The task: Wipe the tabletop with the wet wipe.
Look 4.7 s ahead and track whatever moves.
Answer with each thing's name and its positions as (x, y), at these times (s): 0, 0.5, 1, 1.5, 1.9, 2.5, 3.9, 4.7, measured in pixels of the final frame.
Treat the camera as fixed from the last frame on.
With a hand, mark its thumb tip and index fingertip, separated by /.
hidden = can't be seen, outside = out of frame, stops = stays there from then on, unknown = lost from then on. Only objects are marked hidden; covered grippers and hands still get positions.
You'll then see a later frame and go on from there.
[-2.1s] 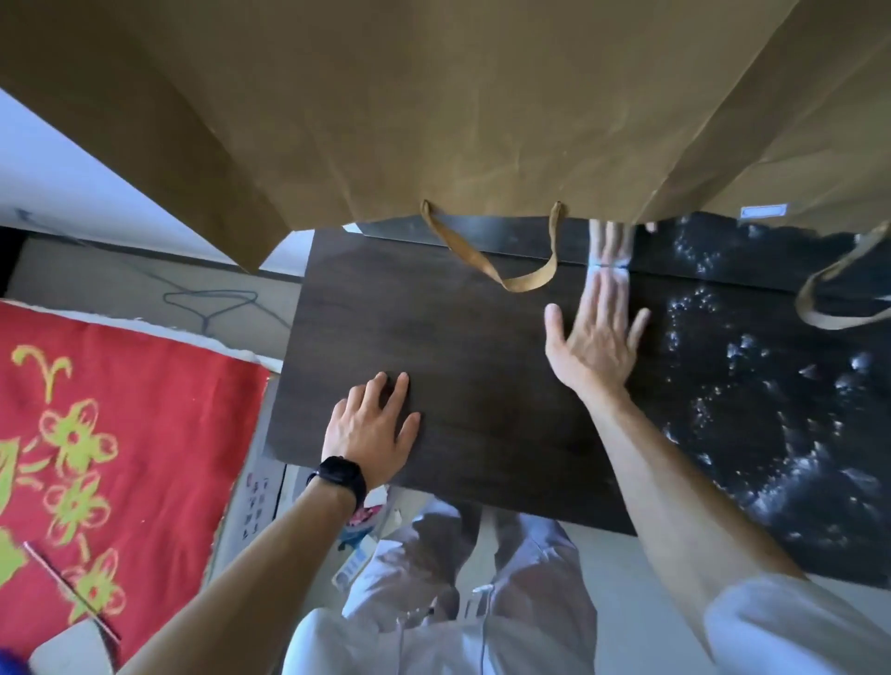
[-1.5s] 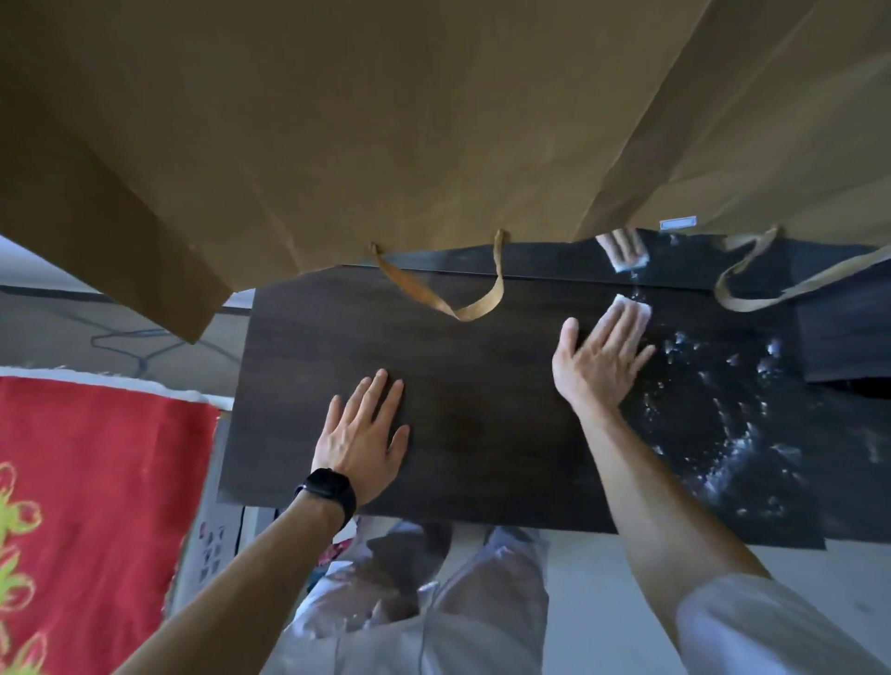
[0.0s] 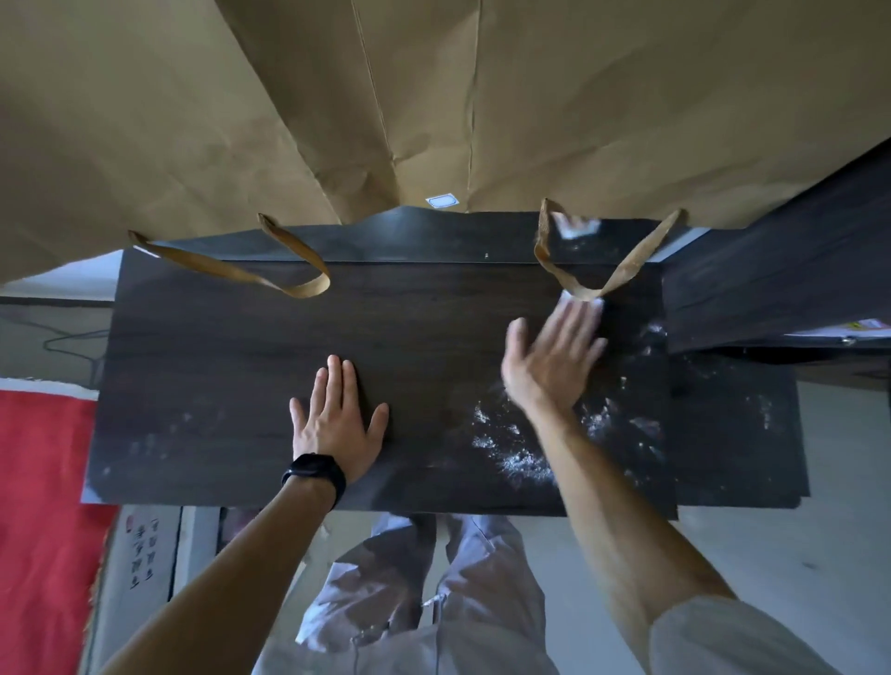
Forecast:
white wet wipe: (581, 305) (637, 395) (404, 366) (402, 396) (471, 416) (466, 423) (636, 362) (673, 439)
left hand: (383, 401)/(342, 360) (372, 411)/(342, 361) (359, 415)/(340, 364) (324, 448)/(322, 401) (327, 459)/(318, 410) (407, 469)/(409, 418) (506, 456)/(489, 402) (476, 457)/(468, 407)
right hand: (527, 322)/(579, 304) (573, 385)/(630, 394) (371, 413)/(402, 367) (371, 441)/(400, 396) (429, 448)/(473, 412) (435, 471)/(458, 426) (585, 398)/(631, 358) (607, 440)/(665, 433)

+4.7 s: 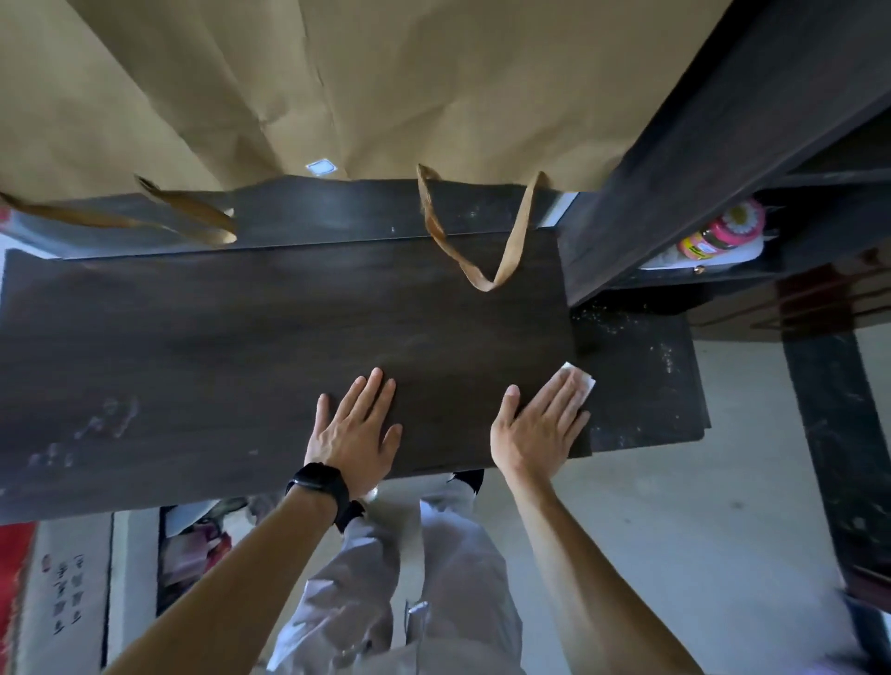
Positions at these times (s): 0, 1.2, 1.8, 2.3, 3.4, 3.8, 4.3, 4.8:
white wet wipe: (576, 380) (44, 419) (348, 405) (345, 393) (228, 380) (484, 383) (585, 388) (566, 484)
left hand: (398, 419)/(387, 374) (30, 549)/outside (187, 548)/(187, 477) (313, 543)/(317, 470) (233, 542)/(205, 490) (354, 531)/(352, 462) (444, 517)/(454, 449) (565, 461)/(548, 417)
right hand: (520, 390)/(570, 376) (43, 478)/(37, 428) (334, 450)/(348, 403) (339, 446)/(338, 400) (228, 434)/(228, 385) (446, 416)/(481, 383) (547, 411)/(580, 390) (574, 438)/(563, 416)

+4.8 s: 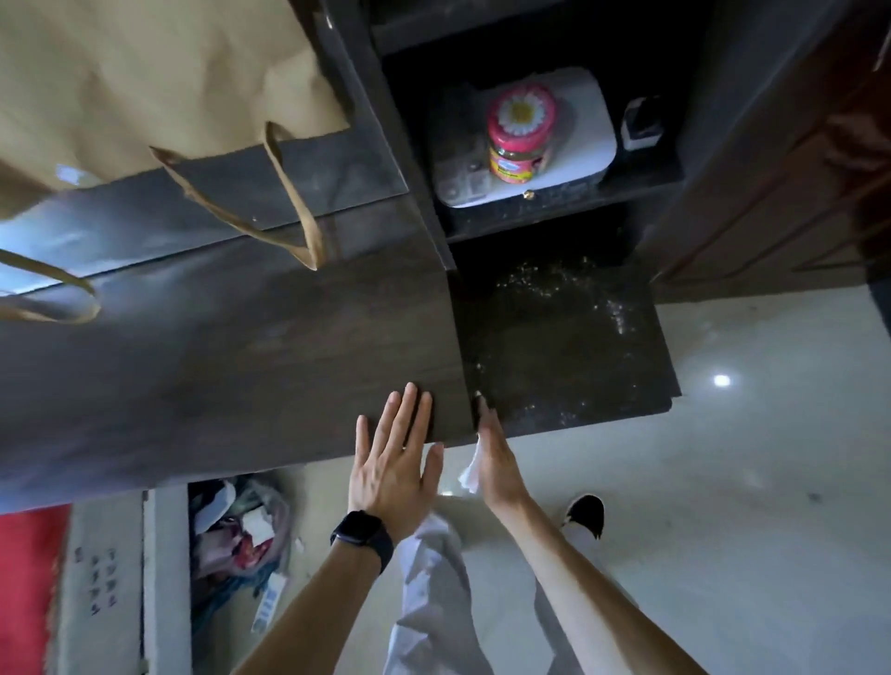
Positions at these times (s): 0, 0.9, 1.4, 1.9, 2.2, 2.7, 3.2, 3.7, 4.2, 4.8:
white wet wipe: (471, 470) (492, 379) (475, 308) (480, 371) (619, 382) (527, 396) (584, 424) (444, 458) (568, 435) (487, 347)
left hand: (435, 442)/(423, 395) (465, 399)/(447, 354) (479, 391)/(464, 338) (471, 397)/(462, 336) (475, 393)/(465, 336) (477, 393)/(467, 336) (439, 443)/(429, 390) (364, 506)/(346, 444) (402, 498)/(384, 437) (492, 385)/(469, 334)
right hand: (473, 417)/(475, 395) (509, 418)/(505, 379) (480, 346)/(484, 310) (487, 423)/(484, 383) (601, 422)/(623, 391) (519, 463)/(536, 404) (571, 450)/(589, 411) (454, 483)/(444, 451) (575, 447)/(568, 427) (488, 409)/(484, 357)

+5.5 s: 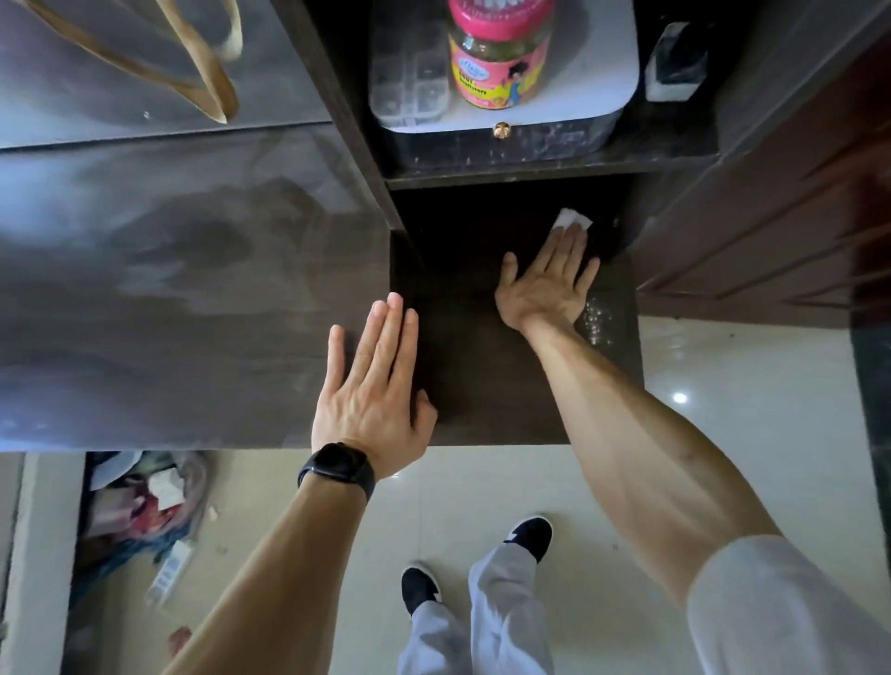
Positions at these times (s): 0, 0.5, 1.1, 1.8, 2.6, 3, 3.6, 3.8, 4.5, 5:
white wet wipe: (571, 224) (621, 349) (500, 264) (450, 369) (634, 398) (621, 477) (615, 310) (621, 359) (539, 333) (499, 327)
right hand: (516, 257)/(568, 235) (557, 364)/(615, 353) (468, 306)/(500, 269) (431, 429)/(452, 383) (589, 427)/(626, 410) (613, 503)/(616, 470) (629, 313)/(623, 302) (632, 380)/(619, 364) (562, 379)/(544, 338) (526, 358)/(508, 322)

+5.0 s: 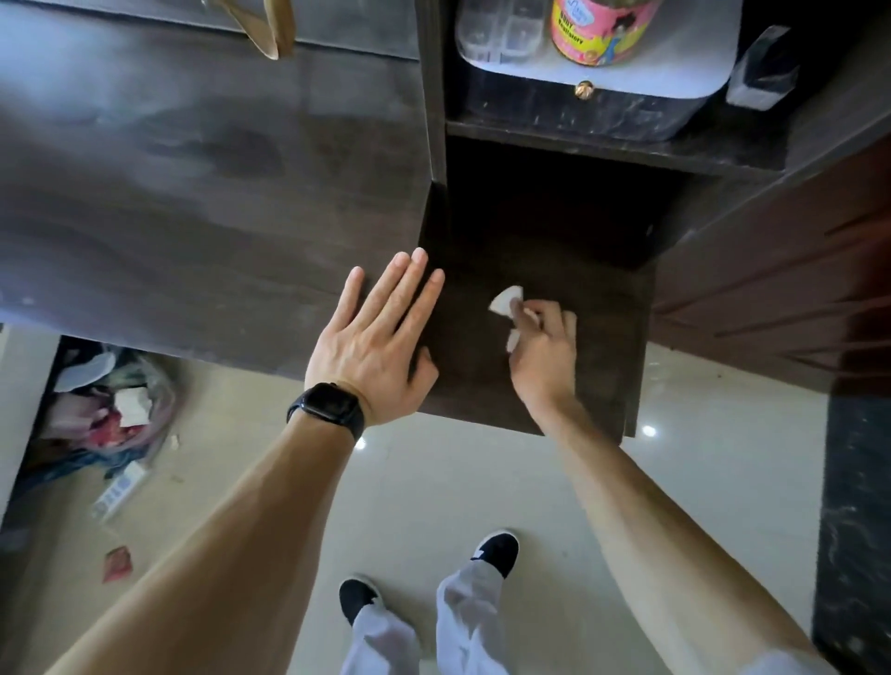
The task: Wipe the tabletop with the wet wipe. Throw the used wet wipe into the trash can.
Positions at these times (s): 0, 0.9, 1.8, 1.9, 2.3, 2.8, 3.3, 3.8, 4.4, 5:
white wet wipe: (510, 310) (427, 413) (293, 460) (280, 448) (229, 353) (390, 478) outside outside hidden hidden
left hand: (416, 346)/(427, 269) (269, 398)/(260, 316) (204, 430)/(199, 331) (192, 435)/(186, 334) (146, 442)/(118, 335) (119, 437)/(119, 335) outside outside unknown
right hand: (529, 347)/(519, 307) (425, 448)/(430, 408) (300, 468)/(291, 454) (294, 459)/(281, 443) (232, 389)/(223, 339) (394, 478)/(404, 449) outside unknown

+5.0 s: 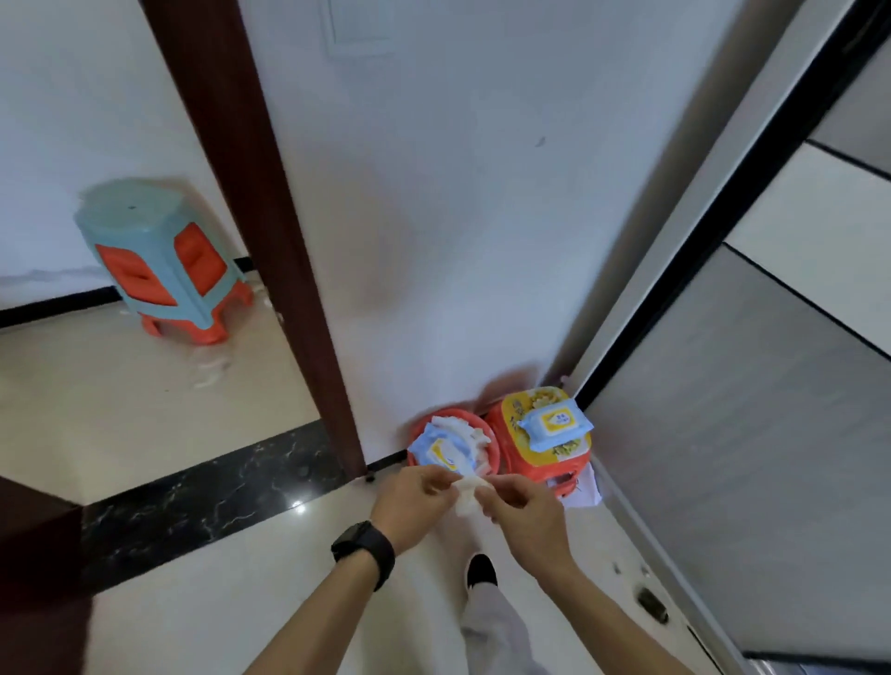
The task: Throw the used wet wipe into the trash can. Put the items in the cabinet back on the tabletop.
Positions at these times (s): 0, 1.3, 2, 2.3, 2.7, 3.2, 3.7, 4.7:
left hand: (460, 490)/(461, 480) (292, 455)/(254, 433) unknown
right hand: (479, 492)/(480, 490) (365, 384)/(356, 390) unknown

